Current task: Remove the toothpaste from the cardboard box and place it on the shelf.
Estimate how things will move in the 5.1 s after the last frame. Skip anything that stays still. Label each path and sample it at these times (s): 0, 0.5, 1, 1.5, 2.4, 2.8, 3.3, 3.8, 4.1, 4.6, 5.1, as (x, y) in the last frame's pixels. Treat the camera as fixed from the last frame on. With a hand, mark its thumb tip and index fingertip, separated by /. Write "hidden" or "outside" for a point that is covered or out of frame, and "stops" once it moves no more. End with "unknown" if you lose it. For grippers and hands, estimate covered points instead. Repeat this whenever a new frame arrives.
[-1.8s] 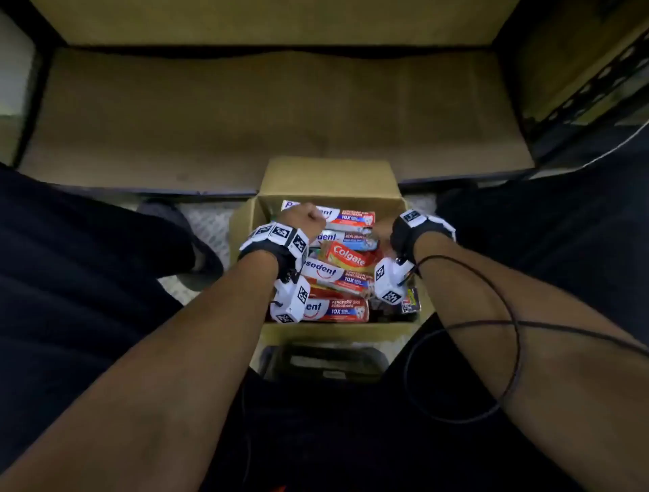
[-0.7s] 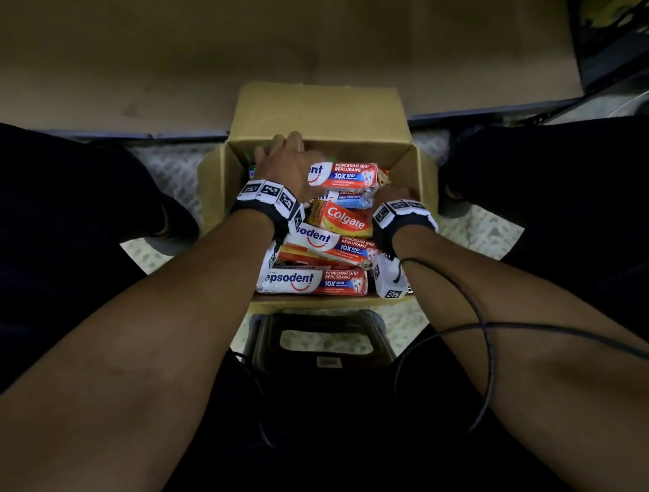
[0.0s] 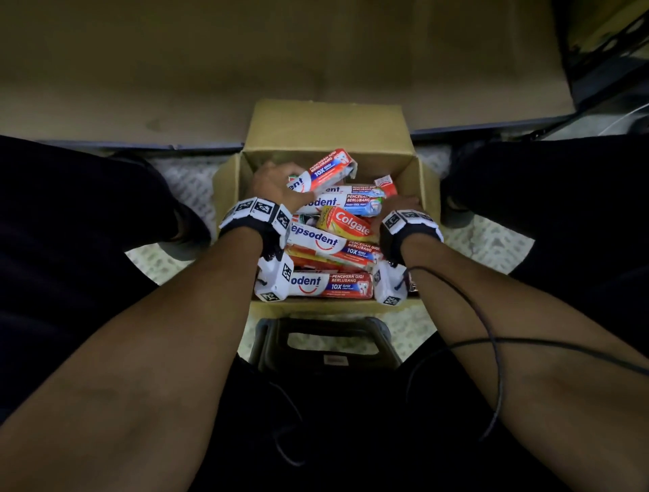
white and red Pepsodent toothpaste box: (307, 182) (298, 190) (299, 205) (302, 208) (303, 210) (294, 193) (273, 138) hidden hidden hidden hidden
red and yellow Colgate toothpaste box: (386, 190) (398, 206) (349, 206) (346, 199) (362, 199) (374, 185) (434, 112) hidden hidden hidden outside
left hand: (318, 196)/(308, 177) (310, 188)/(287, 186) (308, 201)/(291, 195) (318, 208)/(296, 189) (319, 212)/(294, 194) (317, 187)/(283, 166) (311, 111)/(253, 56) unknown
right hand: (382, 241)/(394, 205) (392, 217)/(398, 225) (353, 227)/(354, 197) (339, 224)/(363, 190) (350, 200)/(363, 183) (365, 184)/(371, 171) (411, 94)/(434, 65) unknown

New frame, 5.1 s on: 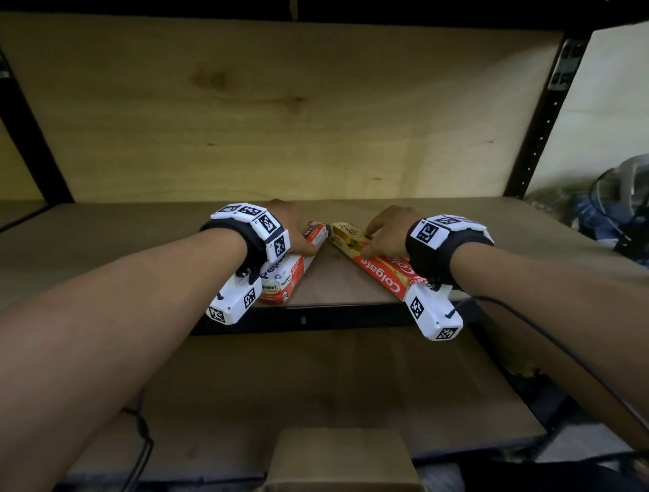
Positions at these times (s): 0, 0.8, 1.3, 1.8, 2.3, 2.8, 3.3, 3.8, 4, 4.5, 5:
red and yellow Colgate toothpaste box: (374, 262) (387, 296) stops
left hand: (315, 250)/(292, 243) (315, 251)/(288, 257) (336, 311)/(324, 317) (327, 426)/(324, 427) (320, 484)/(317, 488) outside outside outside outside outside outside
right hand: (360, 251)/(373, 243) (381, 253)/(387, 255) (385, 315)/(385, 318) (370, 410)/(367, 413) (360, 476)/(356, 478) outside outside outside/(366, 483) (365, 487)/(366, 465) outside outside

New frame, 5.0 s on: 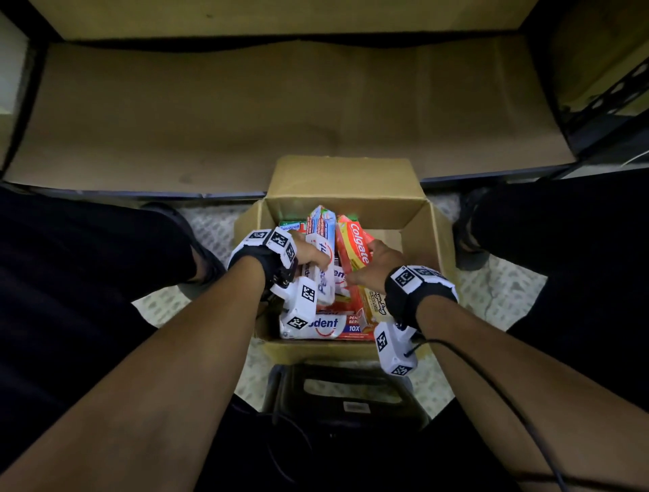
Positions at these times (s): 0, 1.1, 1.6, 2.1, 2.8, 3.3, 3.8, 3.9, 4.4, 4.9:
white and blue Pepsodent toothpaste box: (319, 255) (311, 249) (298, 220) (269, 117) hidden outside outside outside hidden hidden
red and gold Colgate toothpaste box: (361, 266) (362, 249) (378, 214) (465, 107) outside outside outside outside outside outside
left hand: (336, 269)/(318, 260) (321, 253)/(309, 240) (315, 227)/(294, 198) (293, 117)/(255, 35) unknown
right hand: (341, 282)/(364, 247) (358, 254)/(363, 227) (379, 217)/(383, 188) (453, 111)/(459, 47) unknown

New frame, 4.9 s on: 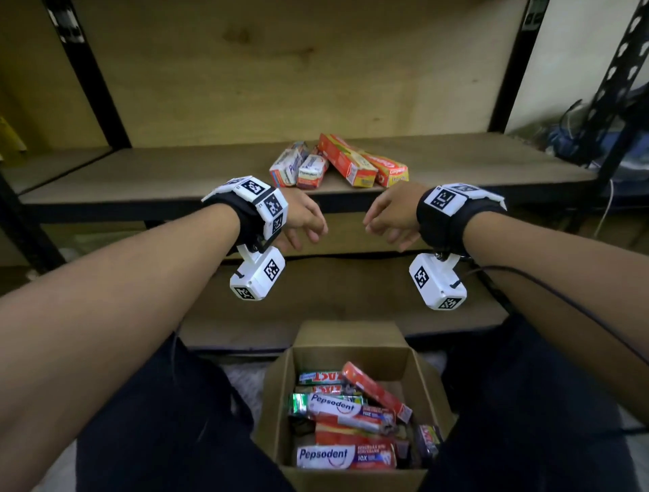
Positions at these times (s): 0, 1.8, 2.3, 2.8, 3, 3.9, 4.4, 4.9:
green Zact toothpaste box: hidden (348, 427) (346, 414) (336, 372) (332, 384) (338, 401) (343, 400) (341, 393)
black and silver Zact toothpaste box: (428, 442) hidden hidden (395, 381) (399, 376) (355, 372) stops
right hand: (369, 228)/(367, 229) (396, 456)/(412, 454) unknown

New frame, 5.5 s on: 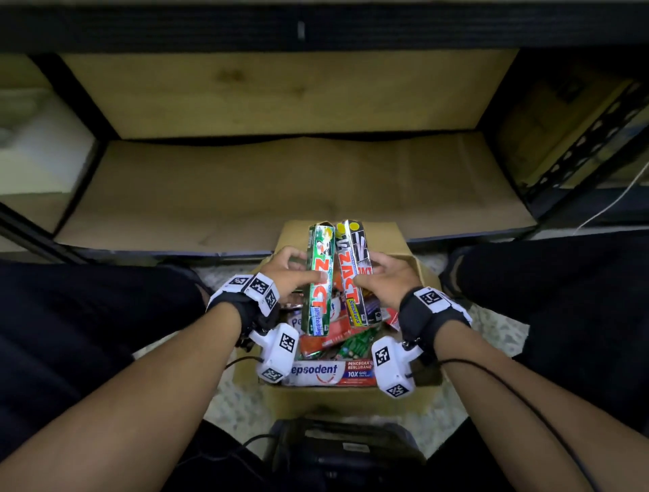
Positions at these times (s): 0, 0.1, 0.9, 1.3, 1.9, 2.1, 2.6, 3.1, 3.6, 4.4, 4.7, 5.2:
green Zact toothpaste box: (319, 279) (320, 269) (321, 101) outside outside outside outside outside stops
black and silver Zact toothpaste box: (357, 273) (358, 266) (408, 71) outside outside outside outside outside stops
red and gold Colgate toothpaste box: (335, 334) (335, 334) (335, 334) (335, 334) (335, 334) (335, 334) (335, 334) (335, 334) (335, 334) (335, 334) (335, 334) (341, 319)
left hand: (335, 278)/(311, 260) (336, 270)/(311, 252) (335, 80)/(298, 50) outside outside outside outside outside (379, 106)/(363, 111) (322, 289)/(317, 291) (338, 318)/(334, 305) (337, 319)/(331, 299)
right hand: (356, 279)/(365, 253) (356, 273)/(367, 246) (393, 80)/(395, 54) outside outside outside outside outside (402, 70)/(383, 81) (369, 268)/(365, 273) (370, 296)/(364, 301) (366, 315)/(356, 319)

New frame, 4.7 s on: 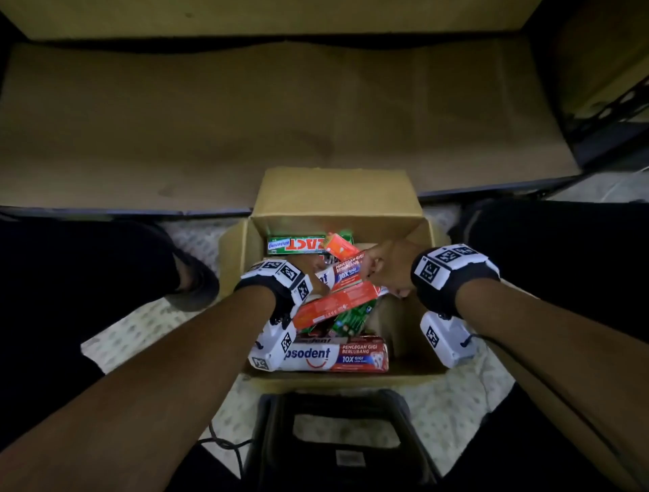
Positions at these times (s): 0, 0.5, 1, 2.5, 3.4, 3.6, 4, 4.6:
white and red Pepsodent toothpaste box: (335, 276) (328, 273) (300, 261) (311, 280) (297, 251) (294, 235) outside hidden
red and gold Colgate toothpaste box: (336, 303) (334, 302) (327, 306) (353, 276) (369, 246) (392, 228) (636, 26) hidden
left hand: (331, 291)/(327, 273) (330, 291)/(323, 263) (308, 277)/(296, 257) (319, 287)/(308, 261) (321, 262)/(295, 219) (312, 238)/(290, 194) unknown
right hand: (371, 270)/(363, 277) (365, 290)/(353, 295) (353, 312)/(334, 287) (346, 290)/(357, 259) (356, 258)/(373, 218) (372, 243)/(395, 185) (554, 67)/outside unknown

